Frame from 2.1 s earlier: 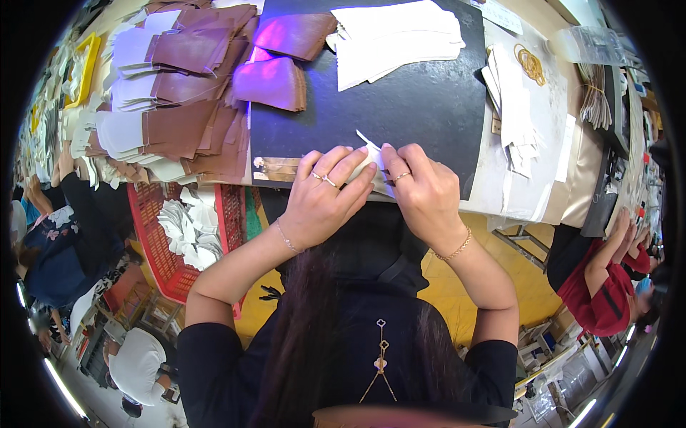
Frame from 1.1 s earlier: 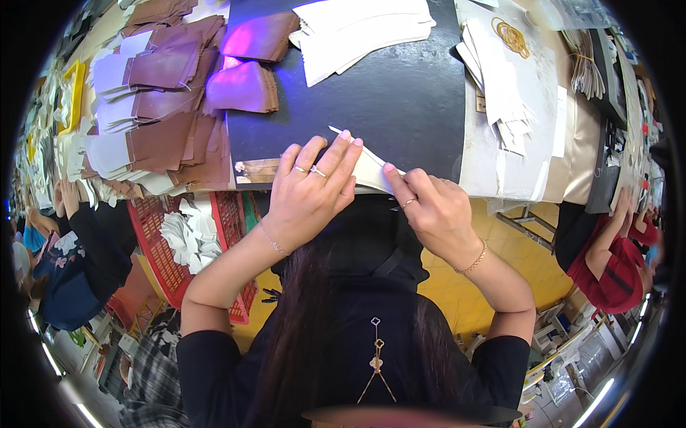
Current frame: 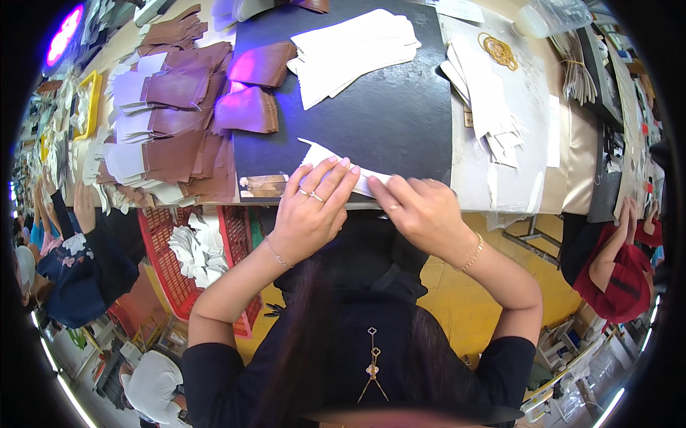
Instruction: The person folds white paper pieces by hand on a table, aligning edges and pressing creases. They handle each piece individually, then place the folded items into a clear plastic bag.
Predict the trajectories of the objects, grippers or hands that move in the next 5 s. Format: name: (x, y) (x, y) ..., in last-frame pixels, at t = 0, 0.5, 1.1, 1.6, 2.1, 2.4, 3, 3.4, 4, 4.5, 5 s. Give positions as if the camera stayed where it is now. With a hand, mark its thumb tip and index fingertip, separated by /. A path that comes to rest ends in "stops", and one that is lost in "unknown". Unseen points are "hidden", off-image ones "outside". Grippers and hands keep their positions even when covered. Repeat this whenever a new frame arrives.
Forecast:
white flared paper piece: (352, 177) (356, 179) (363, 192) (373, 183) (369, 187) (364, 186) (367, 185) (365, 187) (370, 186) (375, 181) (369, 176)
small black thread snips: hidden hidden hidden hidden hidden hidden hidden hidden (420, 150) (393, 198) (379, 202)
left hand: (337, 201)/(354, 168) (341, 202)/(358, 172) (359, 210)/(377, 186) (369, 196)/(390, 179) (375, 198)/(390, 181) (380, 199)/(389, 187) (380, 200)/(394, 185) (371, 199)/(400, 172) (358, 169)/(372, 146) (361, 168)/(367, 144) (357, 159)/(363, 135)
right hand: (388, 200)/(381, 183) (425, 205)/(406, 184) (426, 197)/(408, 178) (426, 178)/(428, 163) (418, 194)/(416, 175) (423, 207)/(413, 180) (433, 211)/(417, 182) (437, 214)/(415, 184) (417, 156)/(410, 135) (396, 192)/(387, 160) (382, 200)/(376, 159)

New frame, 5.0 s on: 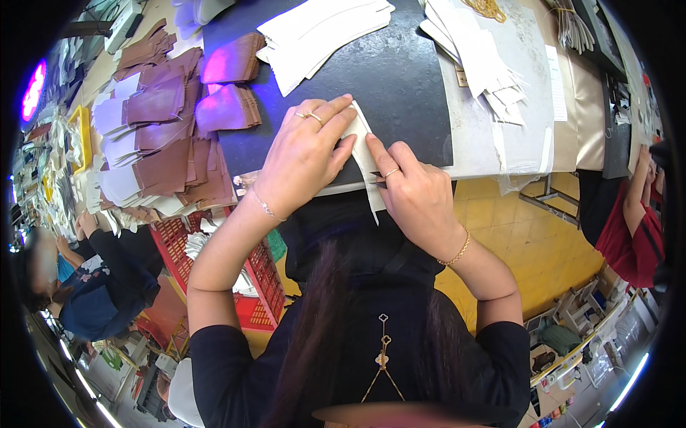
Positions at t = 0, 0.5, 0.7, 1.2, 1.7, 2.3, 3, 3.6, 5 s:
white flared paper piece: (364, 153) (363, 150) (363, 151) (363, 151) (369, 153) (366, 150) (354, 142) (342, 144) (411, 121)
small black thread snips: (379, 179) (376, 176) (378, 178) (379, 175) (401, 187) (407, 205) hidden hidden (503, 172)
left hand: (349, 138)/(351, 111) (347, 139)/(348, 103) (347, 139)/(349, 103) (352, 104)/(339, 93) (344, 144)/(358, 120) (345, 166)/(369, 147) (357, 175)/(373, 148) (344, 171)/(362, 140) (433, 132)/(434, 119)
right hand: (383, 177)/(369, 135) (385, 170)/(372, 133) (386, 170)/(374, 134) (387, 172)/(369, 131) (402, 177)/(383, 143) (412, 193)/(392, 164) (417, 183)/(387, 157) (431, 185)/(399, 164) (490, 167)/(498, 145)

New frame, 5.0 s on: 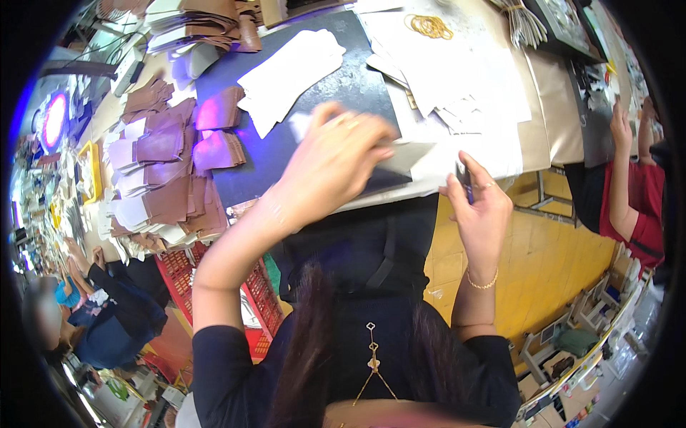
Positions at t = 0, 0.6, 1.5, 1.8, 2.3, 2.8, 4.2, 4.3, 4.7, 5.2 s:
white flared paper piece: (370, 148) (418, 89) stops
white flared paper piece: (289, 66) (292, 60) (331, 173) (331, 173) (331, 173) (331, 173) (327, 176) (327, 176) (331, 177) (342, 176)
small black thread snips: (464, 180) (455, 173) (382, 174) (392, 181) hidden hidden hidden hidden hidden hidden
thin white tape strip: hidden hidden hidden (327, 169) (347, 192) (332, 188) (325, 166) (325, 166) (339, 166) (373, 165)
left hand: (383, 153)/(382, 142) (295, 99)/(282, 85) (380, 207)/(381, 189) (341, 170)/(359, 176) (331, 177)/(359, 183) (309, 173)/(338, 164) (324, 200)/(315, 179) (324, 199)/(315, 179) (321, 199)/(313, 176) (319, 198)/(318, 166)
right hand: (450, 177)/(456, 156) (439, 174)/(443, 149) (366, 181)/(356, 144) (354, 189)/(358, 151) (341, 192)/(341, 176) (349, 195)/(339, 180) (318, 162)/(331, 167) (318, 162)/(331, 167) (339, 164)/(352, 168) (382, 161)/(396, 164)

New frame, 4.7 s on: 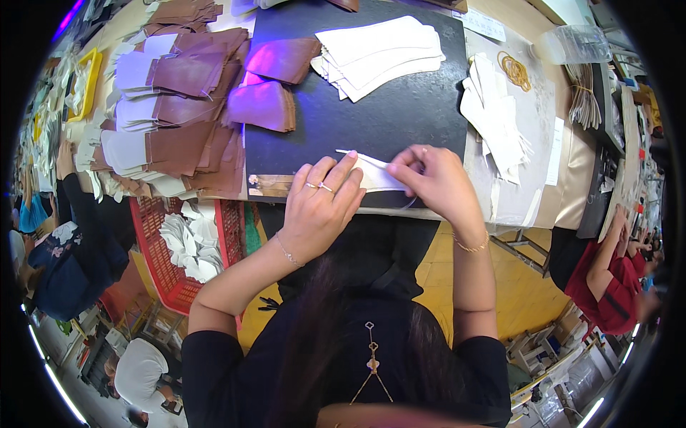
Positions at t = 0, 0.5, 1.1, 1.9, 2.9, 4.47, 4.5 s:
white flared paper piece: (377, 175) (388, 178) (390, 176) (386, 178) (386, 177) (395, 200) (395, 195)
thin white tape strip: (388, 167) (421, 178) (425, 172) (434, 169) (434, 172) (408, 140) (408, 136)
left hand: (356, 192)/(359, 167) (352, 190)/(367, 159) (371, 204)/(397, 170) (406, 211)/(422, 173) (411, 209)/(433, 170) (382, 186)/(388, 164) (382, 185)/(389, 163)
right hand: (390, 166)/(398, 172) (431, 177)/(440, 183) (429, 169)/(438, 172) (445, 169)/(456, 174) (443, 210)/(438, 183) (423, 152)/(435, 146) (423, 150)/(435, 145)

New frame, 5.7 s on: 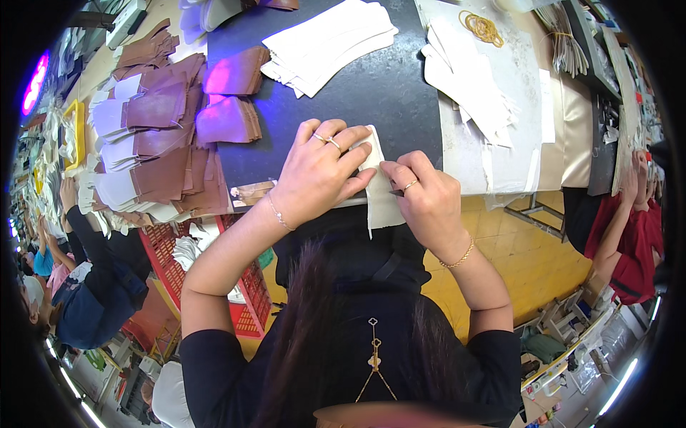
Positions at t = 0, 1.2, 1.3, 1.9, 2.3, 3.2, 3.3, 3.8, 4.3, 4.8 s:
white flared paper piece: (378, 180) (376, 178) (376, 179) (361, 161) (360, 161) (362, 163) stops
small black thread snips: (397, 189) (391, 188) (391, 187) (387, 174) (382, 179) (400, 177) (399, 174) (403, 172) (407, 179) (399, 152)
thin white tape strip: (374, 131) (370, 128) (370, 127) (340, 105) (340, 105) hidden hidden hidden hidden hidden
left hand: (366, 169)/(363, 151) (362, 168)/(371, 143) (360, 165)/(367, 141) (344, 149)/(349, 131) (340, 157)/(354, 139) (341, 173)/(357, 150) (342, 174)/(357, 150) (345, 178)/(362, 153) (347, 180)/(364, 157) (346, 183)/(367, 158)
right hand: (399, 177)/(388, 166) (390, 180)/(384, 168) (389, 177)/(382, 166) (382, 166)/(374, 153) (384, 167)/(371, 153) (388, 174)/(390, 166) (383, 170)/(388, 166) (383, 170)/(389, 167) (392, 177)/(397, 165) (414, 161)/(397, 151)

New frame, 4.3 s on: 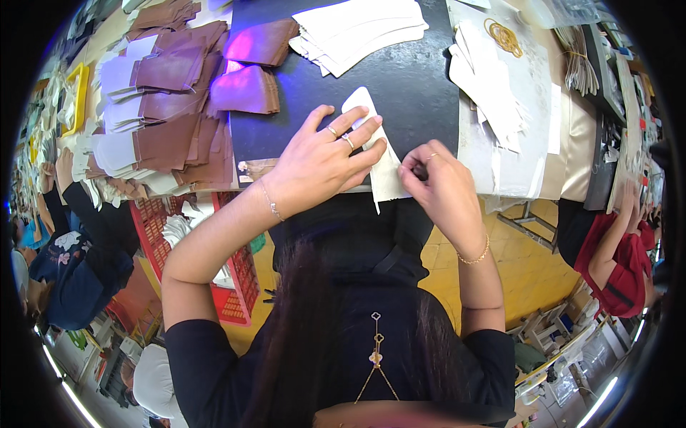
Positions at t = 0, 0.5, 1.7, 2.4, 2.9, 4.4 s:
white flared paper piece: (379, 148) (381, 148) (380, 148) (380, 147) (381, 148) (359, 149)
small black thread snips: (420, 171) (415, 143) (420, 132) (409, 128) (406, 148) (441, 180)
left hand: (359, 167)/(380, 145) (358, 170)/(383, 146) (358, 172)/(383, 147) (356, 174)/(386, 146) (355, 176)/(385, 150) (340, 203)/(384, 171)
right hand: (405, 168)/(411, 157) (429, 154)/(414, 142) (419, 144)/(412, 143) (408, 140)/(402, 138) (417, 138)/(410, 141) (450, 177)/(441, 179)

